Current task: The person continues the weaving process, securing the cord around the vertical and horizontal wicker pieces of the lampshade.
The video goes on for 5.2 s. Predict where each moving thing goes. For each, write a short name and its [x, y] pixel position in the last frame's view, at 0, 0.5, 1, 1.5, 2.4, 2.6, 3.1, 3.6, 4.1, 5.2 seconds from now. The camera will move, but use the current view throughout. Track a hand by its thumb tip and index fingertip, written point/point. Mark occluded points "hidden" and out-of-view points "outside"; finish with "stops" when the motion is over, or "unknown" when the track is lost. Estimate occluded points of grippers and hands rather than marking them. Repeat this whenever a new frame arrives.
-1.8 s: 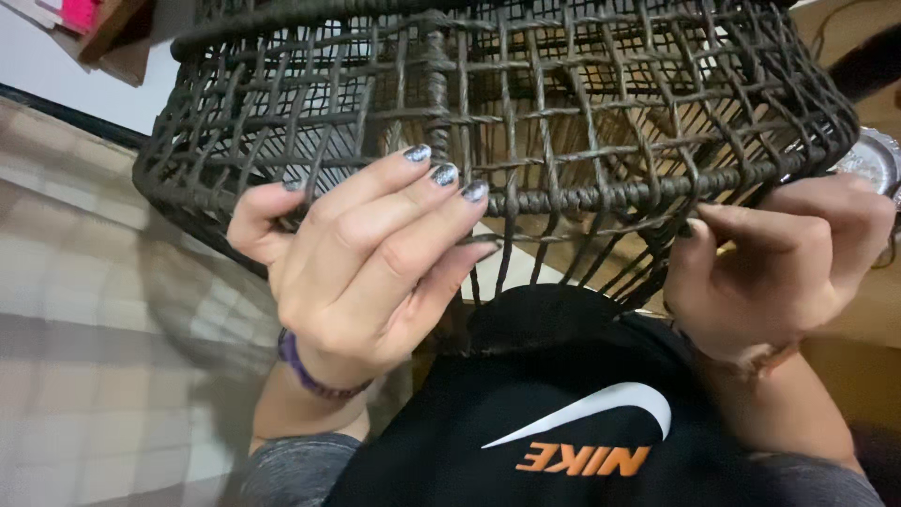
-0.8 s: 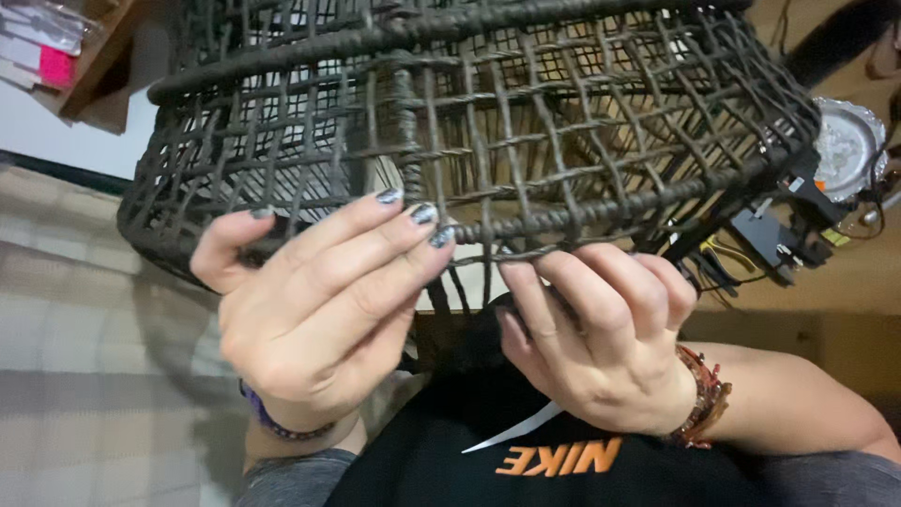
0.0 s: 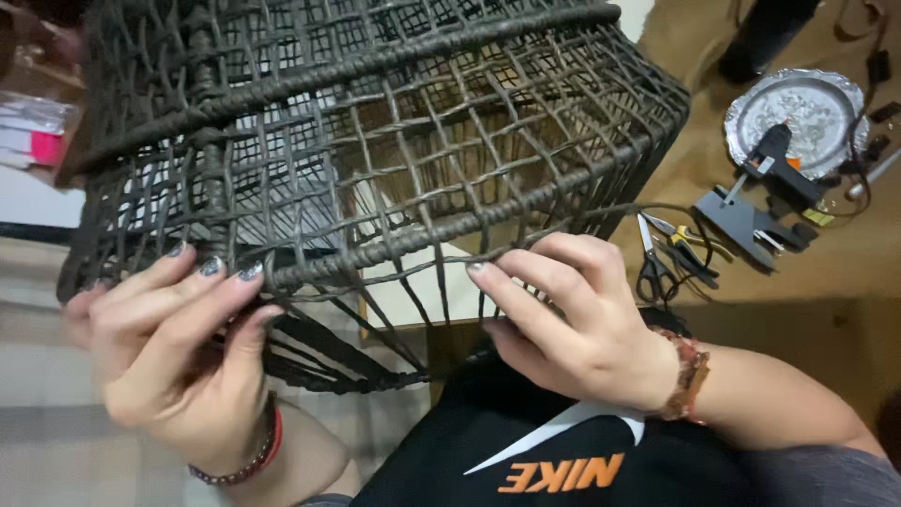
dark woven wicker lampshade: [359, 134] [391, 127] [402, 121] [396, 127] [341, 134] [341, 134] [279, 164] [226, 192] [193, 218] [359, 147]
long dark weaving cord: [486, 256] [564, 232] [570, 222] [573, 202] [444, 256] [444, 256] [407, 255] [405, 260] [471, 254] [559, 220]
left hand: [279, 295]/[242, 283] [505, 221]/[502, 228] [494, 198]/[492, 207] [492, 191]/[497, 188] [323, 365]/[288, 340] [271, 370]/[246, 361] [270, 346]/[262, 300] [274, 338]/[266, 306] [298, 369]/[290, 350] [286, 326]/[219, 288]
right hand: [498, 310]/[488, 276] [622, 198]/[640, 179] [646, 158]/[641, 173] [645, 156]/[640, 162] [417, 385]/[394, 368] [364, 397]/[337, 374] [318, 373]/[297, 353] [314, 357]/[288, 330] [418, 369]/[403, 351] [634, 184]/[634, 198]

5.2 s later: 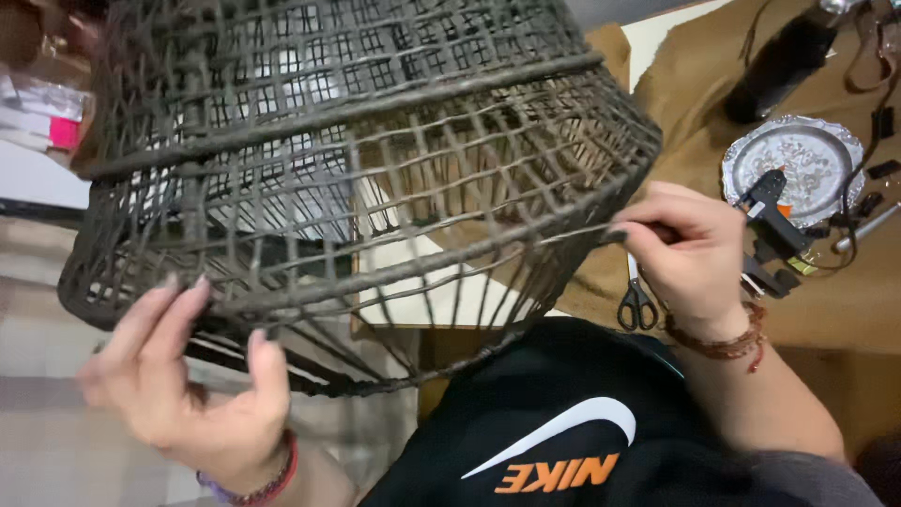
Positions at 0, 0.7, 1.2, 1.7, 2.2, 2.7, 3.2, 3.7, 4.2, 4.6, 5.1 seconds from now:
dark woven wicker lampshade: [355, 155] [375, 151] [372, 152] [341, 162] stops
long dark weaving cord: [549, 239] [536, 255] [548, 234] [600, 237] [573, 259] [602, 249] [704, 371] [668, 371] [619, 361] [621, 362] [647, 358]
left hand: [261, 328]/[201, 288] [464, 258]/[424, 229] [471, 249]/[422, 220] [567, 354]/[576, 338] [629, 339]/[640, 322] [719, 347]/[726, 305] [715, 381]/[693, 380] [641, 409]/[607, 356] [645, 375]/[623, 348] [639, 375]/[620, 348] [615, 381]/[601, 387]
right hand: [614, 221]/[613, 234] [618, 215]/[615, 217] [639, 191]/[633, 194] [677, 262]/[673, 239] [652, 251]/[637, 236] [725, 346]/[729, 332] [820, 395]/[818, 368] [769, 357]/[762, 339] [664, 360]/[659, 340] [674, 353]/[668, 335] [735, 362]/[726, 343]

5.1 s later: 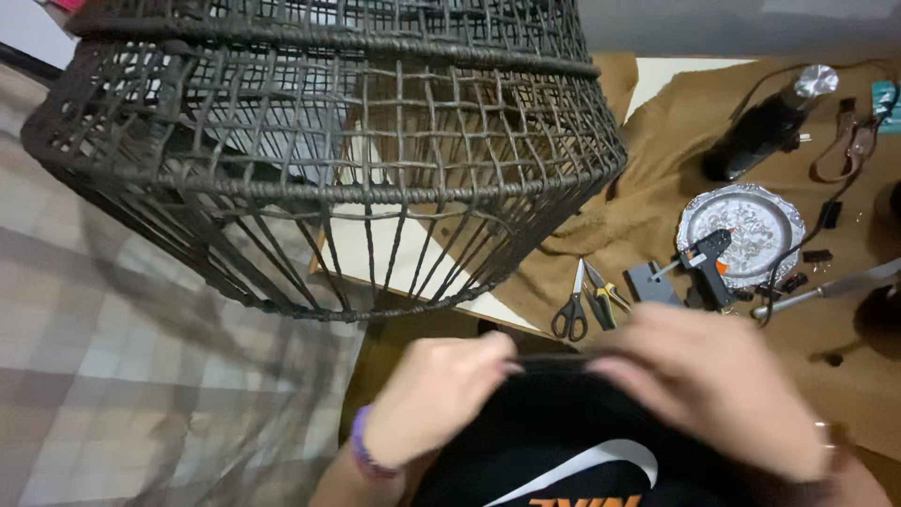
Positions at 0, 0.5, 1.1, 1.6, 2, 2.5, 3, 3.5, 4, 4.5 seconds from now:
dark woven wicker lampshade: [331, 107] [331, 107] [331, 107] [331, 107] [331, 107] [315, 129] [331, 123] [387, 129] [394, 110] [372, 92]
long dark weaving cord: [549, 361] [512, 345] [537, 350] [542, 317] [392, 392] [424, 302] [226, 332] [49, 321] [199, 259] [204, 251]
left hand: [505, 366]/[492, 368] [461, 347]/[462, 332] [490, 369]/[517, 331] [469, 349]/[476, 331] [401, 304]/[420, 281] [322, 223]/[366, 211] [238, 278]/[266, 240] [5, 272]/[107, 240] [51, 193]/[110, 169] [141, 302]/[144, 267]
right hand: [597, 371]/[596, 355] [638, 349]/[639, 336] [571, 363]/[571, 340] [616, 330]/[618, 318] [656, 228]/[654, 222] [596, 189]/[597, 179] [543, 222]/[554, 220] [421, 348]/[436, 332] [355, 251]/[329, 248] [272, 300]/[259, 282]

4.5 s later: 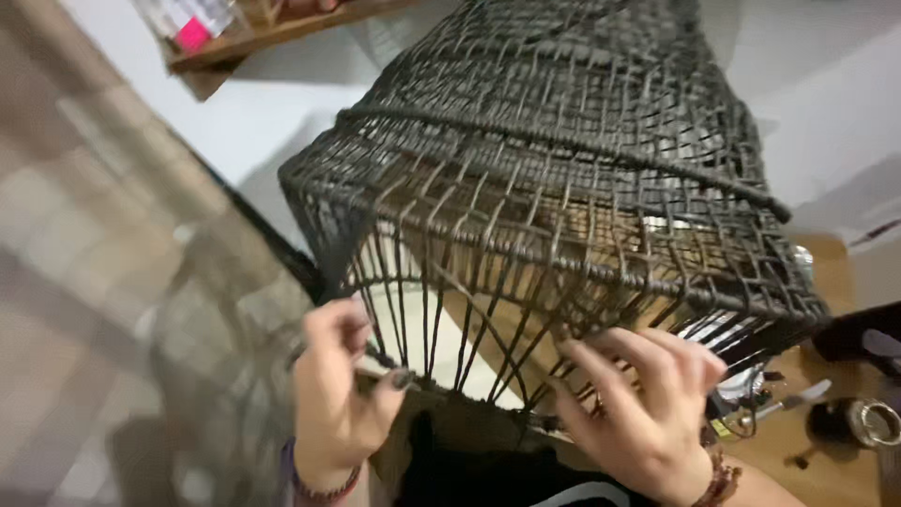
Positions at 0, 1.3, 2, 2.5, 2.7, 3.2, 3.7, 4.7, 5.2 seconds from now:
dark woven wicker lampshade: [549, 183] [549, 183] [549, 183] [549, 183] [549, 183] [512, 183] [518, 189] [515, 192] [486, 186]
long dark weaving cord: [472, 310] [348, 249] [397, 263] [394, 248] [413, 258] [465, 309] [472, 262] [510, 279] [489, 270]
left hand: [393, 363]/[364, 321] [294, 262]/[294, 268] [332, 240]/[338, 233] [374, 251]/[371, 257] [398, 253]/[390, 241] [450, 311]/[456, 300] [467, 270]/[446, 253] [513, 293]/[481, 260] [481, 280]/[467, 294]
right hand: [565, 369]/[574, 347] [383, 259]/[394, 249] [419, 290]/[429, 291] [442, 257]/[447, 248] [447, 250]/[450, 264] [490, 312]/[482, 303] [507, 278]/[504, 281] [545, 283]/[544, 276] [539, 279]/[542, 262]

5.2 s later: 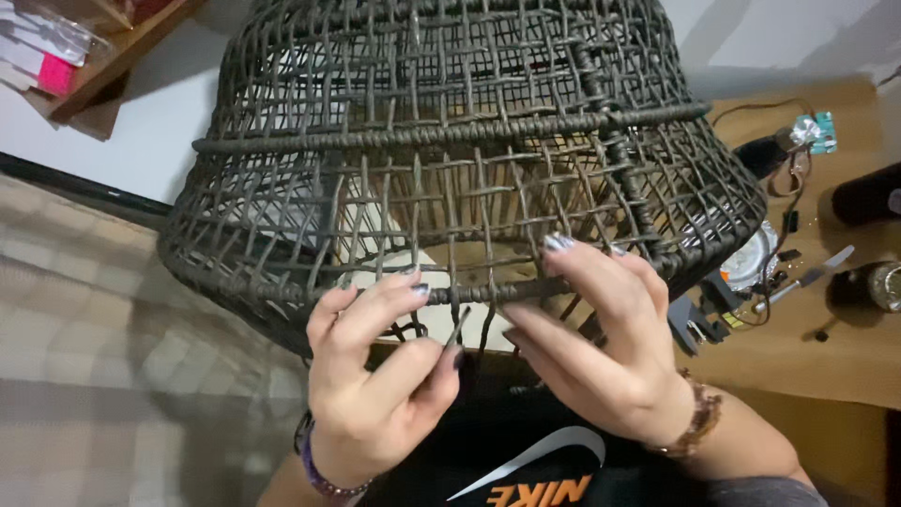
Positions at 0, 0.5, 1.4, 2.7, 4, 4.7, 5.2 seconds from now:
dark woven wicker lampshade: [458, 166] [467, 168] [486, 168] [488, 167] [467, 183] stops
long dark weaving cord: [459, 327] [549, 341] [529, 325] [566, 316] [784, 288] [610, 316] [744, 297]
left hand: [450, 347]/[440, 361] [517, 386]/[487, 329] [527, 343]/[504, 355] [573, 316]/[547, 304] [501, 328]/[508, 295] [507, 329]/[504, 301] [484, 328]/[501, 307]
right hand: [517, 324]/[515, 307] [594, 360]/[591, 347] [565, 311]/[584, 299] [591, 293]/[598, 288] [798, 286]/[767, 287] [650, 315]/[664, 307] [789, 284]/[773, 288]

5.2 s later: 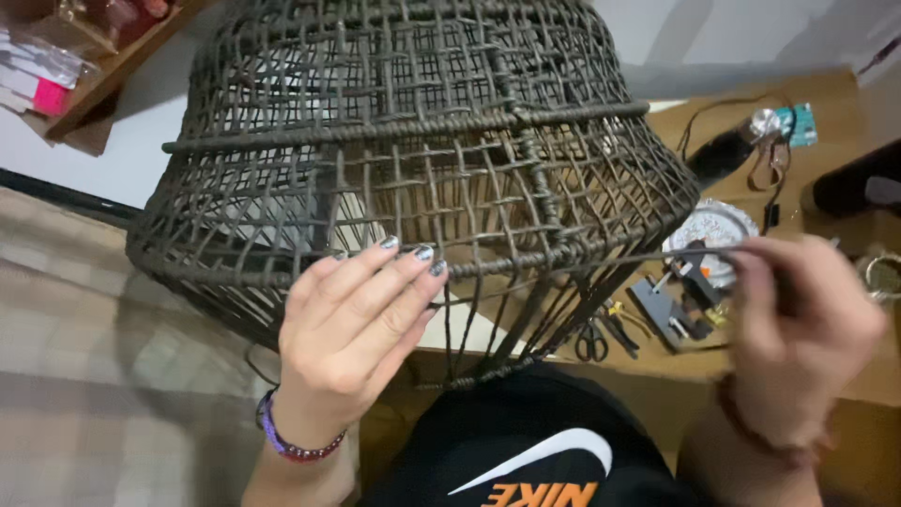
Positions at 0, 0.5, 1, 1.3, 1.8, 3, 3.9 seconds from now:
dark woven wicker lampshade: [411, 166] [410, 172] [396, 170] [377, 176] [400, 161] [391, 170] [308, 162]
long dark weaving cord: [648, 258] [623, 279] [572, 283] [630, 284] [583, 273] [589, 302] [333, 272]
left hand: [424, 296]/[436, 276] [421, 300]/[429, 276] [420, 293]/[438, 271] [423, 284]/[439, 270] [422, 284]/[426, 261] [427, 274]/[437, 261] [172, 355]/[198, 327]
right hand: [719, 255]/[706, 260] [703, 284]/[704, 296] [638, 293]/[642, 287] [760, 265]/[757, 273] [634, 289]/[633, 280] [676, 294]/[678, 288] [549, 278]/[572, 276]

